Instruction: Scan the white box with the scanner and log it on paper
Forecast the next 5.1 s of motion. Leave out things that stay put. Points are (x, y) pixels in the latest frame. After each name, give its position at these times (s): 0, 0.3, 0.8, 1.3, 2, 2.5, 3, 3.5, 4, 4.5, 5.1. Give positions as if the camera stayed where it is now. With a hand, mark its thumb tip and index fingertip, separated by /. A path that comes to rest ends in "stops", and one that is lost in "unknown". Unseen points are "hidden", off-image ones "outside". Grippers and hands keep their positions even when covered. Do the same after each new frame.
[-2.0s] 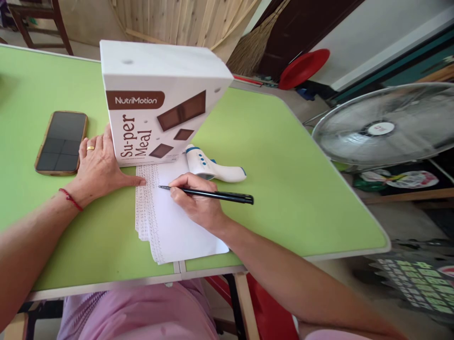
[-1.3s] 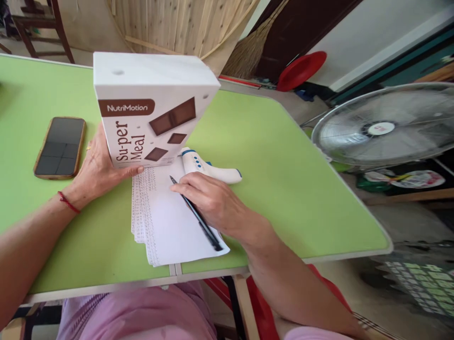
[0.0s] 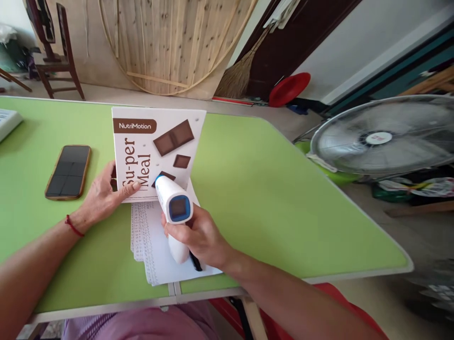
white Super Meal box: (156, 154) (157, 152) (154, 151) (153, 150) (154, 151) (136, 139) (147, 132) (142, 143) stops
white and blue handheld scanner: (175, 210) (176, 207) (175, 207) (176, 205) (174, 207) (199, 182) (215, 158) (260, 143) (250, 145) (196, 184) (202, 190)
black pen: (196, 262) (196, 262) (196, 262) (196, 262) (196, 262) (196, 262) (196, 262) hidden hidden hidden (122, 231)
stack of white paper sheets: (160, 244) (160, 244) (160, 244) (160, 244) (160, 244) (160, 244) (160, 244) (178, 226) (192, 227) (163, 245) (163, 245)
left hand: (142, 182)/(131, 167) (144, 182)/(133, 168) (144, 182)/(131, 168) (144, 182)/(131, 167) (145, 183)/(130, 170) (131, 171)/(114, 156) (131, 176)/(118, 157) (133, 194)/(116, 209) (169, 256)/(182, 224) (155, 217)/(144, 216) (126, 216)/(120, 222)
right hand: (163, 224)/(166, 220) (160, 222)/(167, 220) (161, 222)/(169, 224) (163, 220)/(170, 223) (158, 224)/(170, 225) (211, 193)/(194, 176) (211, 170)/(218, 152) (223, 165)/(251, 143) (223, 169)/(248, 143) (217, 192)/(194, 178) (166, 220)/(154, 214)

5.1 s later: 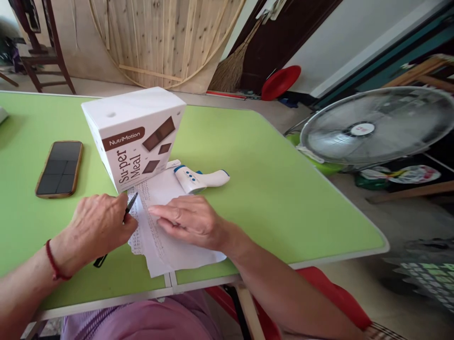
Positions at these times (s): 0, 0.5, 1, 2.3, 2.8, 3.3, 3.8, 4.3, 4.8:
black pen: (117, 229) (134, 244) (211, 186) (190, 208) (186, 213) (188, 211) (188, 211) (189, 211) (194, 208)
left hand: (121, 213)/(115, 219) (148, 226)/(136, 234) (132, 175)/(105, 148) (137, 203)/(121, 166) stops
right hand: (161, 215)/(148, 210) (152, 227)/(135, 213) (196, 189)/(202, 175) (151, 208)/(154, 209) (149, 209)/(150, 213) (151, 208)/(153, 213) (151, 209)/(152, 214) (151, 207)/(155, 211) (154, 205)/(158, 210)

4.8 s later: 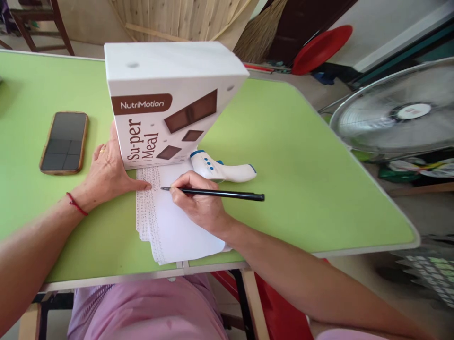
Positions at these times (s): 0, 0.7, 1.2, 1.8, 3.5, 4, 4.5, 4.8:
white Super Meal box: (168, 106) (168, 106) (168, 106) (168, 106) (156, 120) (167, 125) (158, 125) (175, 128)
white and blue handheld scanner: (219, 169) (219, 169) (219, 169) (219, 169) (204, 165) hidden (211, 210) (207, 220)
black pen: (213, 193) (213, 192) (210, 192) (217, 215) (188, 209) stops
left hand: (149, 188)/(134, 141) (149, 188)/(132, 143) (149, 187)/(133, 142) (147, 184)/(125, 122) (153, 161)/(132, 133) (156, 167)/(133, 138) (154, 169)/(137, 140) (159, 167)/(141, 139)
right hand: (171, 188)/(176, 194) (172, 189)/(176, 194) (170, 189)/(173, 195) (181, 205)/(176, 198) (216, 175)/(202, 155) unknown

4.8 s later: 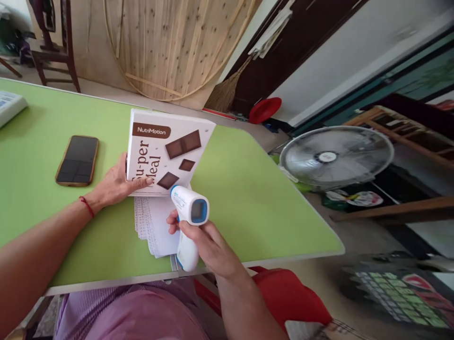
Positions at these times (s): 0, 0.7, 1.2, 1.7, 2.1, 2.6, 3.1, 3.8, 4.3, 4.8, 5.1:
white Super Meal box: (167, 153) (163, 152) (160, 151) (160, 151) (159, 151) (159, 152) (157, 153) (150, 140) (133, 116) (155, 139) (155, 137)
white and blue handheld scanner: (189, 219) (178, 201) (176, 201) (176, 201) (176, 201) (176, 204) (178, 207) (206, 192) stops
black pen: (175, 224) (175, 224) (175, 224) (175, 224) (175, 224) (175, 224) (175, 224) (175, 224) (127, 227) (196, 198) (188, 201)
left hand: (154, 180)/(140, 160) (153, 177)/(139, 161) (153, 176)/(140, 162) (153, 177)/(140, 160) (152, 177)/(138, 161) (153, 177)/(139, 163) (152, 176)/(140, 158) (147, 170)/(129, 151) (136, 158)/(113, 140) (147, 194)/(127, 152) (146, 199)/(125, 153)
right hand: (178, 217)/(170, 221) (163, 207)/(161, 206) (162, 208)/(162, 211) (161, 208)/(160, 211) (161, 207)/(159, 206) (160, 211)/(157, 206) (180, 225)/(175, 215) (176, 212)/(171, 213) (136, 197)/(134, 205) (165, 198)/(167, 198) (160, 197)/(161, 200)

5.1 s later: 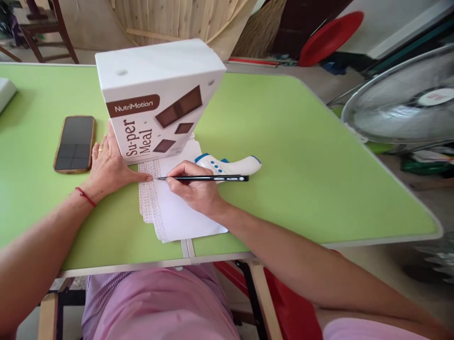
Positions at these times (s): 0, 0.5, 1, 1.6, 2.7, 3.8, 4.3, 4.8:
black pen: (204, 178) (200, 181) (204, 180) (204, 180) (207, 180) (206, 179) (204, 178) (213, 184)

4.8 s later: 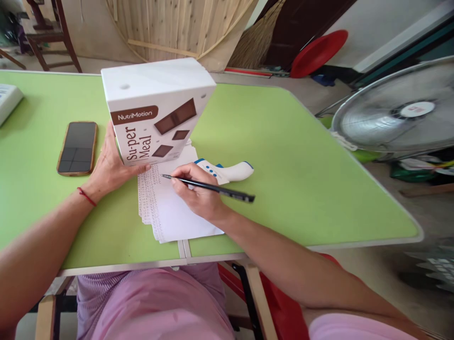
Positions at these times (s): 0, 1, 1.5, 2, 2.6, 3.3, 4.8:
white Super Meal box: (153, 113) (151, 124) (150, 128) (151, 125) (145, 125) (152, 124) (151, 124)
white and blue handheld scanner: (222, 172) (222, 172) (201, 167) (325, 101) (203, 134) (173, 181) (176, 180)
black pen: (209, 187) (182, 196) (183, 193) hidden hidden hidden hidden
left hand: (151, 170)/(130, 130) (140, 151)/(126, 132) (148, 160)/(141, 144) (146, 158)/(139, 144) (145, 156)/(137, 137) stops
right hand: (173, 178)/(171, 181) (191, 175)/(174, 178) (221, 173)/(208, 163) (232, 151)/(220, 119) (171, 177)/(176, 154) (161, 194)/(162, 188) (161, 188)/(161, 187)

